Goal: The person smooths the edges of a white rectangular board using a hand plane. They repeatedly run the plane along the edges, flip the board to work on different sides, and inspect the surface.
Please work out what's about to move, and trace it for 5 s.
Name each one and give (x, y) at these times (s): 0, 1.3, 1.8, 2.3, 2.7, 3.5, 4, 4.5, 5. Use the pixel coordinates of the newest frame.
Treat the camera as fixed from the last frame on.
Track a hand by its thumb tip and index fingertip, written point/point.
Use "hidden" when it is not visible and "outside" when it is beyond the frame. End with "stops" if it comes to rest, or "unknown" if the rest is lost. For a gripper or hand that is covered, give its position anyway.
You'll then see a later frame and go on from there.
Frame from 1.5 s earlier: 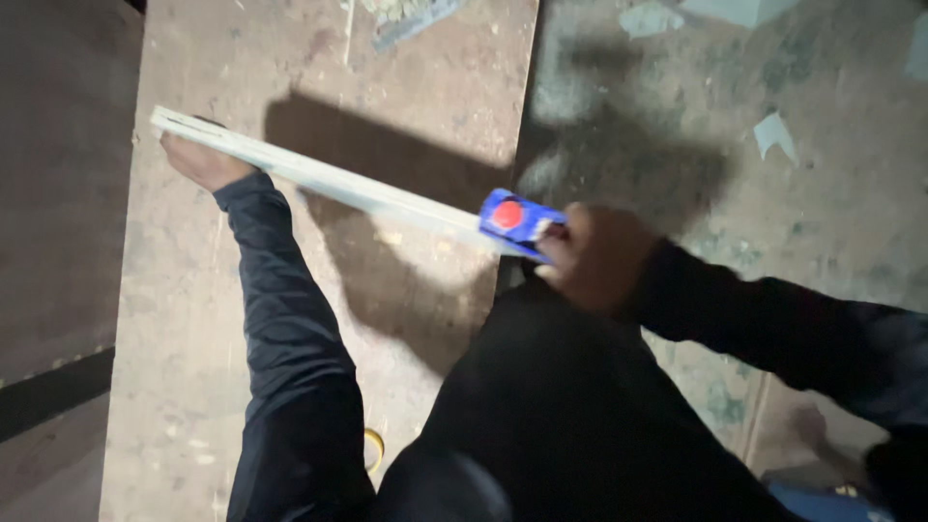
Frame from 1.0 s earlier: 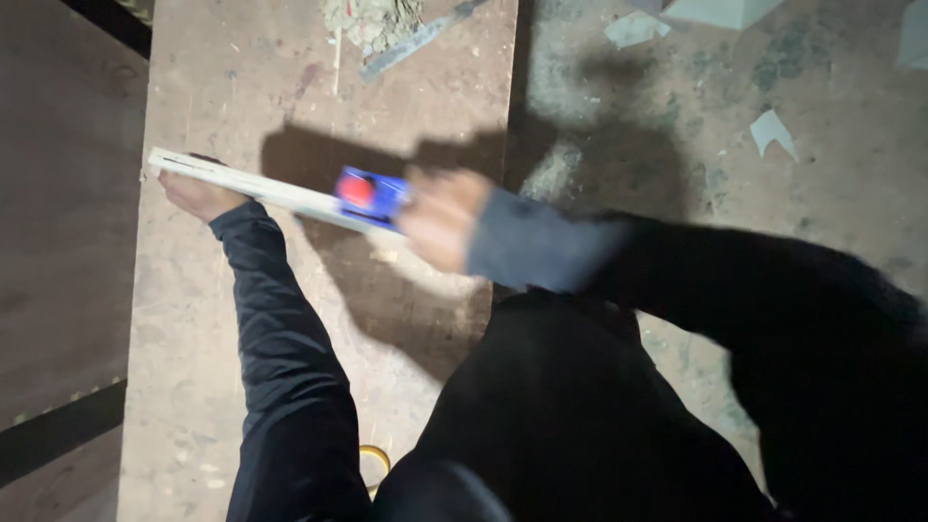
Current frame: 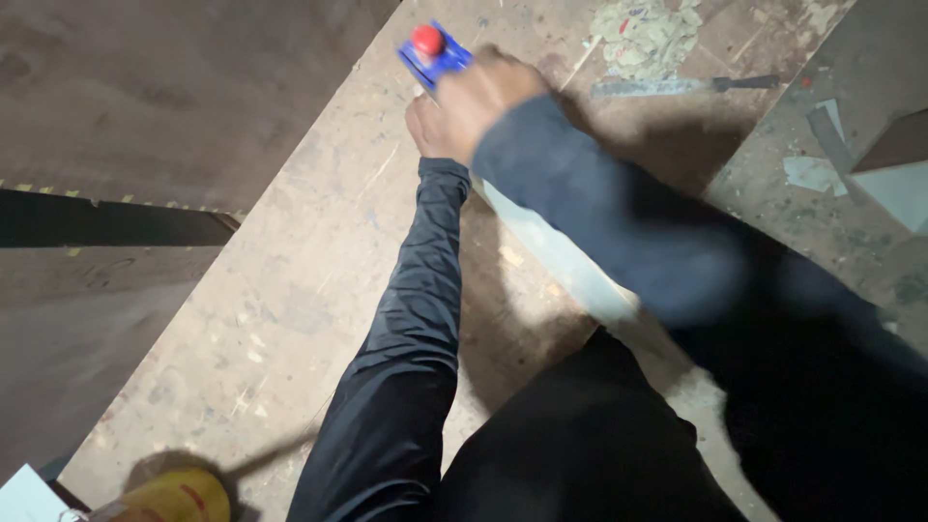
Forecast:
white rectangular plywood board: (548, 246) (540, 254) (533, 220) (559, 252) (554, 266) (527, 233) (535, 228) (553, 235) (552, 220)
blue hand plane with red handles: (452, 75) (467, 101) (592, 225) (439, 66) (473, 128) (414, 34) (644, 188) (628, 189) (616, 198)
left hand: (442, 91)/(452, 106) (427, 93)/(458, 93) (434, 92)/(460, 108) (467, 105)/(447, 100) (449, 103)/(462, 109) (433, 102)/(453, 98) (431, 93)/(454, 113) (433, 92)/(461, 94) (461, 86)/(456, 83)
right hand: (443, 116)/(465, 105) (462, 143)/(480, 126) (567, 255)/(579, 220) (434, 108)/(459, 95) (468, 169)/(481, 145) (403, 73)/(425, 52) (640, 168)/(626, 177) (621, 200)/(635, 194) (642, 267)/(658, 234)

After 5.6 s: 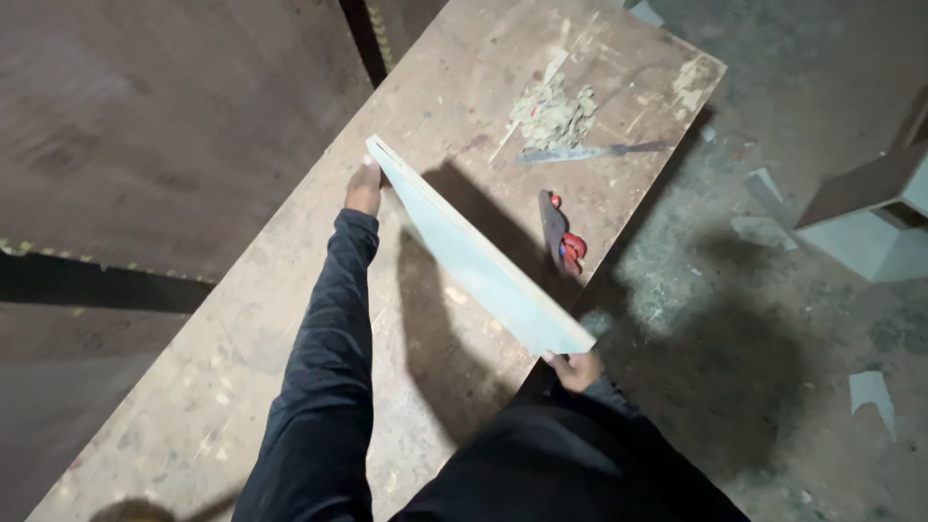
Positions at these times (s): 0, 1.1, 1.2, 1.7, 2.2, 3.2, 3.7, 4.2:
white rectangular plywood board: (473, 264) (602, 311) (620, 318) (693, 319) (743, 345) (731, 431) (723, 441) (698, 449)
left hand: (371, 158)/(386, 166) (481, 296)/(493, 293) (487, 297)/(499, 296) (518, 371)/(516, 376) (583, 385)/(583, 389) (596, 413)/(602, 404) (629, 516)/(637, 520) (619, 507)/(594, 497)
right hand: (548, 354)/(551, 340) (812, 376)/(752, 268) (843, 396)/(769, 281) outside outside outside/(895, 468) outside/(813, 442) outside/(841, 496)

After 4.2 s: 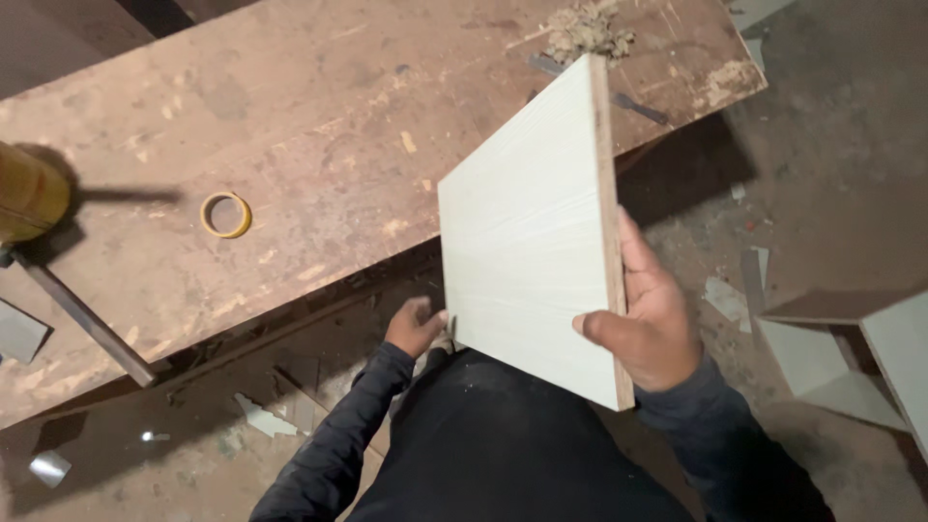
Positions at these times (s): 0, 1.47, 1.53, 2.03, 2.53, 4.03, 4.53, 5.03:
white rectangular plywood board: (531, 244) (462, 252) (462, 257) (475, 309) (467, 324) (479, 345) (482, 350) (483, 354)
blue hand plane with red handles: (502, 139) (502, 139) (502, 139) (502, 139) (502, 139) (473, 322) (486, 347) (478, 340)
left hand: (445, 313)/(432, 304) (549, 340)/(476, 291) (547, 347)/(477, 290) (532, 370)/(488, 327) (509, 380)/(471, 338) (545, 401)/(490, 360) (541, 412)/(494, 365) (542, 413)/(496, 365)
right hand: (587, 320)/(601, 206) (476, 278)/(469, 224) (474, 291)/(473, 235) (483, 335)/(485, 287) (527, 244)/(539, 239) (497, 358)/(489, 331) (504, 373)/(496, 334) (492, 358)/(498, 320)

